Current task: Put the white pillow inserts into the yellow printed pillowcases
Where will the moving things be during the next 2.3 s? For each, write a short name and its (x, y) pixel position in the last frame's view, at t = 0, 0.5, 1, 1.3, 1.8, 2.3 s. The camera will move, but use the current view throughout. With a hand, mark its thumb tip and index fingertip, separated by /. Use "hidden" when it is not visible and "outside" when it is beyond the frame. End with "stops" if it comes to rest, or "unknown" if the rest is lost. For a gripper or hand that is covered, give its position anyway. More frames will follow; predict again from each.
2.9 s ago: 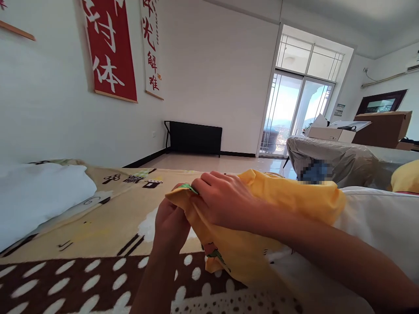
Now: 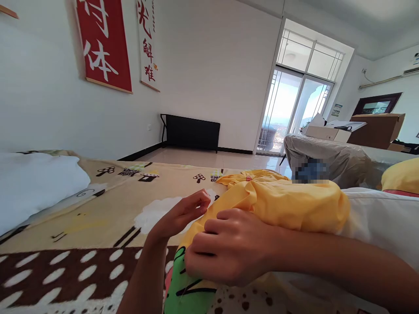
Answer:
yellow printed pillowcase: (268, 214) (270, 207) (247, 220) (248, 221) (253, 222) (251, 217)
white pillow insert: (370, 234) (370, 234) (370, 234) (370, 234) (351, 267) (349, 260)
right hand: (201, 252)/(203, 260) (195, 225)/(192, 231) (206, 176)/(208, 179) (209, 185)/(204, 180) (245, 184)/(257, 192) (265, 183)/(275, 184)

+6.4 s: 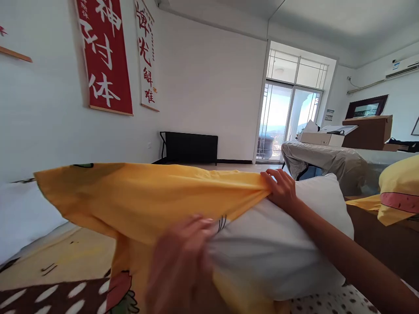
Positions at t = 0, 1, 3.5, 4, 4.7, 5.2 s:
yellow printed pillowcase: (167, 209) (185, 227) hidden (230, 217) (240, 212) (245, 212)
white pillow insert: (278, 240) (280, 232) hidden (210, 276) (239, 258) (278, 256)
left hand: (225, 247)/(241, 234) (269, 281)/(257, 265) unknown
right hand: (267, 181)/(261, 175) (244, 215)/(247, 213) unknown

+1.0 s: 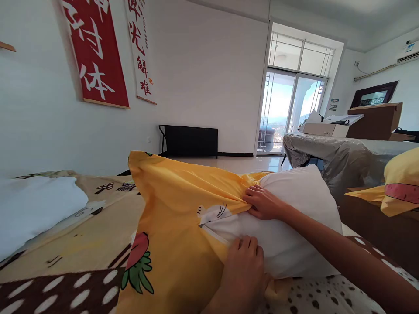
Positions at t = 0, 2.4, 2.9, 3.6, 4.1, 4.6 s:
yellow printed pillowcase: (183, 222) hidden (229, 211) (240, 206) (245, 206) (247, 200)
white pillow insert: (282, 227) hidden (208, 273) (239, 253) (279, 250) (281, 260)

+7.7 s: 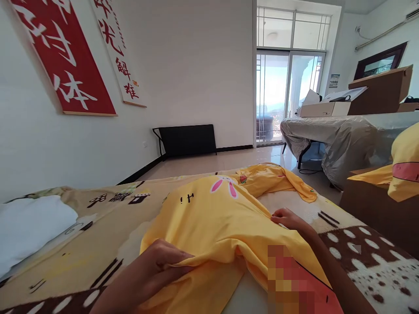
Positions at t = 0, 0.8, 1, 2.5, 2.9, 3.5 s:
yellow printed pillowcase: (219, 231) (215, 230) (213, 229) (208, 235) (209, 224) (209, 209)
left hand: (194, 266)/(188, 282) (191, 255)/(199, 255) (188, 260)/(194, 256) unknown
right hand: (270, 217)/(271, 217) (260, 214)/(259, 218) (257, 215)/(259, 222) (284, 287)/(272, 271) unknown

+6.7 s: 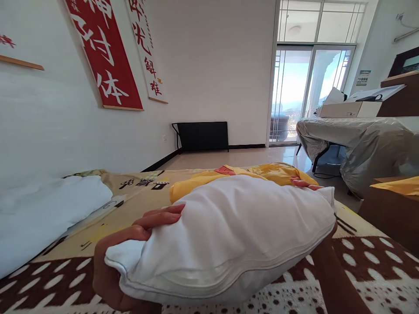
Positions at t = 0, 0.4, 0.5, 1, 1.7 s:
white pillow insert: (229, 235) (240, 239) (240, 242) (241, 246) (230, 241)
left hand: (125, 260)/(142, 241) (173, 229)/(181, 241) (186, 232)/(192, 246) (206, 245)/(223, 245) (239, 257)/(249, 277)

